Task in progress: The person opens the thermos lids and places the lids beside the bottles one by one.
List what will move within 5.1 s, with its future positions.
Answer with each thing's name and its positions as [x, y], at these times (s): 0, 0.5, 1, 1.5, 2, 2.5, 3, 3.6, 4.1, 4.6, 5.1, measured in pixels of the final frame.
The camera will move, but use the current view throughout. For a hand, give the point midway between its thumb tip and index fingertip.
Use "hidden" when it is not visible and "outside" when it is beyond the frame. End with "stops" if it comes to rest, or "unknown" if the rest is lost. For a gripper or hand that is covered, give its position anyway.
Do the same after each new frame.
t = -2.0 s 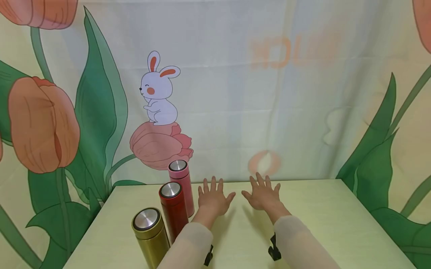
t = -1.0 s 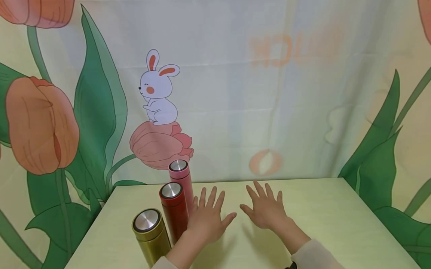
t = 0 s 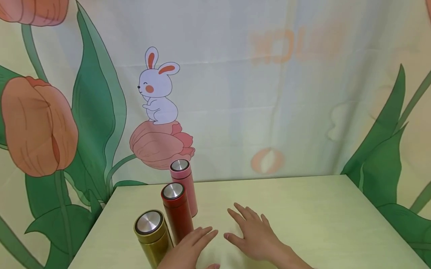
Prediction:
gold thermos bottle: [156, 249] [156, 249] [156, 249] [156, 249] [158, 250] [159, 249] [172, 246] [195, 244] [217, 237] [231, 223] [236, 214]
gold thermos lid with silver top: [150, 225] [150, 225] [150, 225] [150, 225] [149, 225] [152, 224] [165, 221] [190, 218] [213, 210] [230, 198] [236, 188]
left hand: [216, 236] [198, 251] unknown
right hand: [221, 212] [206, 225] [189, 238] [178, 241] [172, 240] [172, 239] [180, 237] [201, 234] [218, 228] [230, 217] [235, 207]

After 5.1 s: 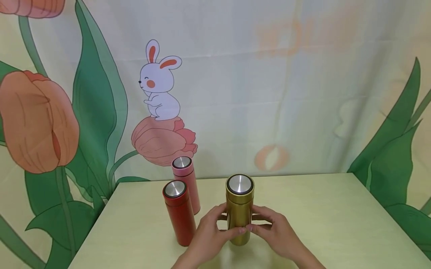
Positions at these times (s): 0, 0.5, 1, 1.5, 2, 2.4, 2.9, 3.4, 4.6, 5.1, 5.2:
gold thermos bottle: [239, 214] [242, 213] [243, 219] [243, 224] [243, 228] stops
gold thermos lid with silver top: [240, 188] [243, 187] [244, 192] [242, 199] [243, 203] stops
left hand: [234, 205] [235, 205] [237, 210] [236, 217] [237, 218] [238, 219] [238, 220] [235, 211] [248, 196] stops
right hand: [238, 206] [239, 206] [240, 210] [239, 216] [240, 219] [240, 221] [240, 220] [237, 217] [233, 218] stops

